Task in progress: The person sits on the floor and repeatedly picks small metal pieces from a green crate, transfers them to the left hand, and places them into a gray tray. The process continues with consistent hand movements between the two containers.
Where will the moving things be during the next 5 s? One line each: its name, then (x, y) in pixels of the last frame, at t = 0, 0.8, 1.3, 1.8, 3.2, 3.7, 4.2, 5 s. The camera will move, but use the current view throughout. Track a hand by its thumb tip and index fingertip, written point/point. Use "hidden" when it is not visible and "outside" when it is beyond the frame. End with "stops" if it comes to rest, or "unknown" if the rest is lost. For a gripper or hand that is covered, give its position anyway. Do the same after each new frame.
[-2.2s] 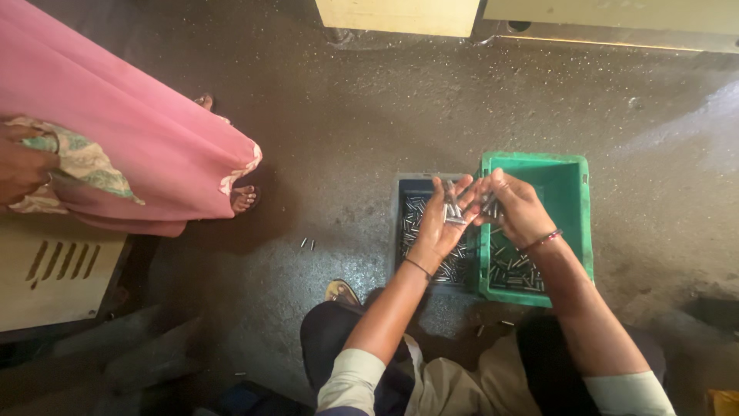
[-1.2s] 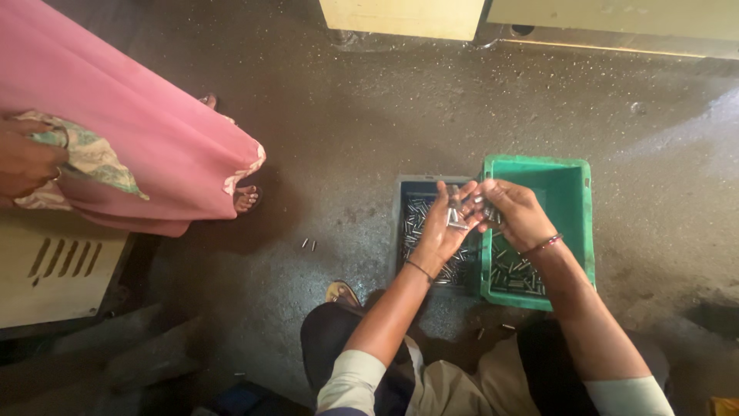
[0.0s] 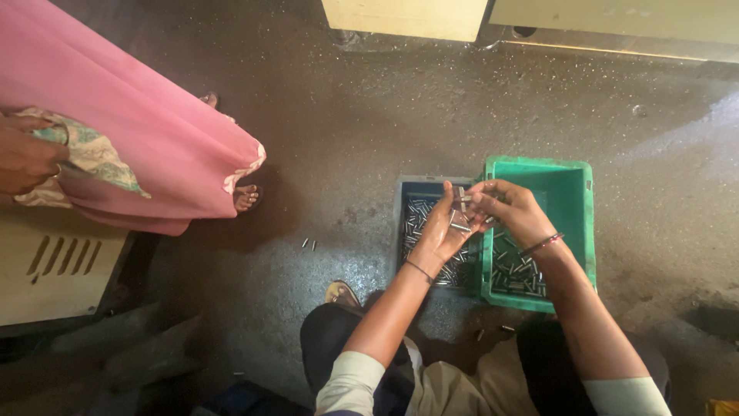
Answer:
small metal gauge block: (460, 196) (445, 190) (464, 199) (454, 195) (448, 197) (456, 200) stops
handful of small steel pins: (461, 220) (454, 217) (466, 217) (466, 215) (487, 202) (491, 206) (489, 206) hidden
left hand: (446, 187)/(480, 190) (430, 183)/(458, 190) (451, 186)/(481, 192) (436, 184)/(465, 191) (432, 184)/(462, 185) (442, 186)/(458, 197) (444, 186)/(460, 197) (438, 194)/(458, 201)
right hand: (479, 197)/(472, 193) (463, 227)/(462, 218) (478, 200)/(470, 196) (460, 220)/(459, 219) (477, 210)/(478, 200) (476, 208)/(469, 200) (471, 207)/(463, 199) (492, 241)/(490, 213)

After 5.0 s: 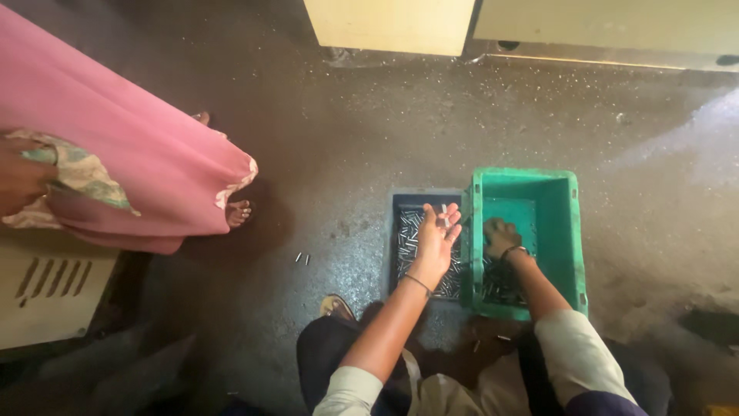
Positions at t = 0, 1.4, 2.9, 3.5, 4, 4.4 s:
small metal gauge block: (445, 216) (448, 216) (454, 211) (450, 203) (457, 212) (461, 209)
handful of small steel pins: hidden hidden (537, 219) (456, 234) (460, 238) (462, 239)
left hand: (426, 207)/(447, 213) (433, 208)/(451, 214) (436, 209)/(453, 214) (442, 211)/(455, 215) (450, 215)/(467, 226) (449, 205)/(469, 223)
right hand: (483, 252)/(480, 224) (482, 279)/(481, 264) (555, 194)/(544, 195) (463, 227)/(456, 231) (503, 197)/(484, 194) (488, 208)/(481, 196)

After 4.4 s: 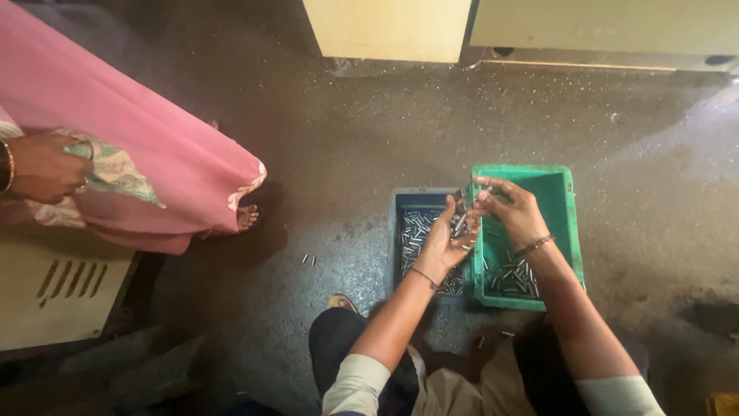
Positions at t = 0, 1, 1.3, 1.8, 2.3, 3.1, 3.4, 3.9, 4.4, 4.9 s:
small metal gauge block: (460, 199) (460, 203) (460, 201) (449, 196) (442, 196) (454, 200) (458, 202) (428, 194) (443, 203) (448, 202)
handful of small steel pins: (462, 228) (457, 224) (458, 223) (447, 219) (444, 221) (451, 221) (457, 224) (440, 215) (448, 222) (451, 221)
left hand: (448, 196)/(468, 212) (447, 191)/(469, 197) (447, 191)/(468, 201) (433, 188)/(447, 197) (429, 194)/(446, 206) (439, 190)/(462, 197) (443, 194)/(463, 205) (414, 191)/(433, 197) (428, 192)/(444, 205) (433, 188)/(452, 206)
right hand: (484, 194)/(478, 184) (472, 203)/(468, 199) (465, 206)/(468, 201) (473, 206)/(471, 205) (450, 222)/(455, 213) (466, 202)/(460, 198) (463, 205)/(462, 208) (449, 229)/(456, 220) (466, 210)/(457, 205) (469, 196)/(459, 204)

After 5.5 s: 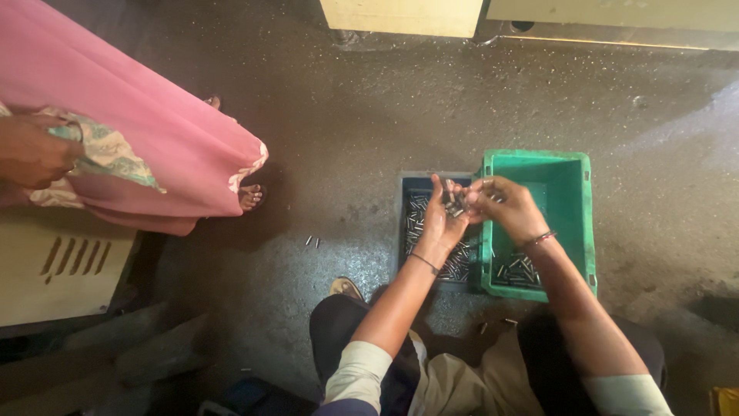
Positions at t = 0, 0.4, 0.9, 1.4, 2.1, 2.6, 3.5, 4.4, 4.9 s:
small metal gauge block: (448, 190) (457, 191) (460, 190) (449, 189) (446, 191) (455, 191) (445, 187) (459, 190) (427, 186)
handful of small steel pins: (455, 207) (464, 211) (464, 210) (457, 206) (454, 209) (461, 210) (456, 203) (462, 211) (436, 202)
left hand: (432, 175)/(449, 188) (445, 179)/(470, 187) (447, 181)/(468, 191) (433, 178)/(455, 188) (432, 182)/(448, 191) (440, 180)/(461, 188) (433, 176)/(457, 185) (447, 182)/(474, 187) (409, 178)/(433, 181)
right hand: (474, 199)/(471, 194) (471, 193)/(470, 191) (470, 190)/(468, 192) (465, 199)/(475, 194) (466, 210)/(469, 193) (473, 192)/(467, 187) (481, 185)/(479, 191) (471, 197)/(466, 191) (456, 210)/(455, 194)

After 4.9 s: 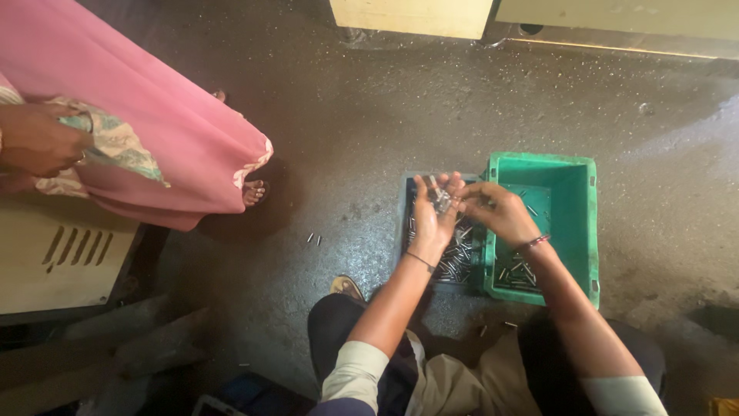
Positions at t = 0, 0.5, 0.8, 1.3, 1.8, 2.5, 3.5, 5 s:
small metal gauge block: (433, 186) (452, 194) (452, 189) (462, 190) (462, 187) (466, 189) (472, 190) (448, 183)
handful of small steel pins: (442, 202) (457, 211) (459, 208) (465, 209) (468, 205) (469, 209) (469, 210) (456, 200)
left hand: (416, 178)/(440, 181) (436, 183)/(458, 189) (439, 180)/(456, 189) (449, 178)/(469, 187) (449, 174)/(477, 180) (454, 177)/(474, 185) (458, 176)/(492, 180) (434, 170)/(461, 174)
right hand: (462, 211)/(461, 195) (463, 220)/(461, 196) (476, 207)/(471, 191) (477, 209)/(479, 192) (486, 197)/(482, 187) (483, 198)/(481, 187) (478, 205)/(479, 186) (463, 210)/(475, 201)

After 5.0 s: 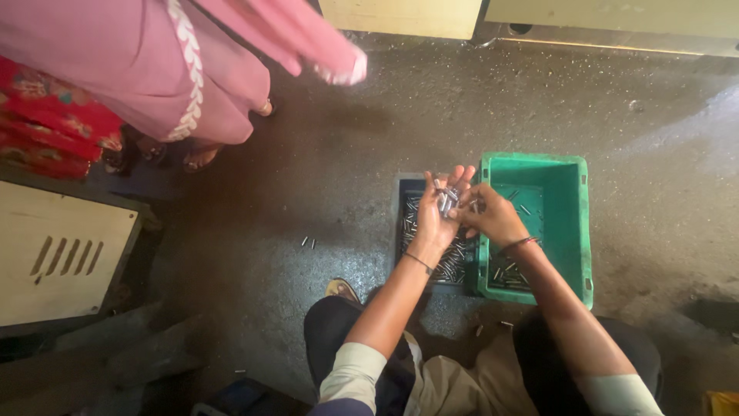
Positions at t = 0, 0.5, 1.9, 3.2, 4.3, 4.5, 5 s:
handful of small steel pins: (448, 202) (448, 202) (455, 202) (457, 204) (472, 200) (475, 201) hidden
left hand: (425, 172)/(452, 175) (425, 179)/(442, 189) (430, 176)/(461, 175) (432, 175)/(470, 172) (429, 179)/(454, 183) (433, 179)/(463, 182) (418, 188)/(436, 196)
right hand: (454, 212)/(467, 202) (467, 206)/(462, 200) (466, 205)/(461, 187) (465, 199)/(462, 193) (473, 192)/(461, 190) (463, 198)/(457, 191) (510, 176)/(503, 182)

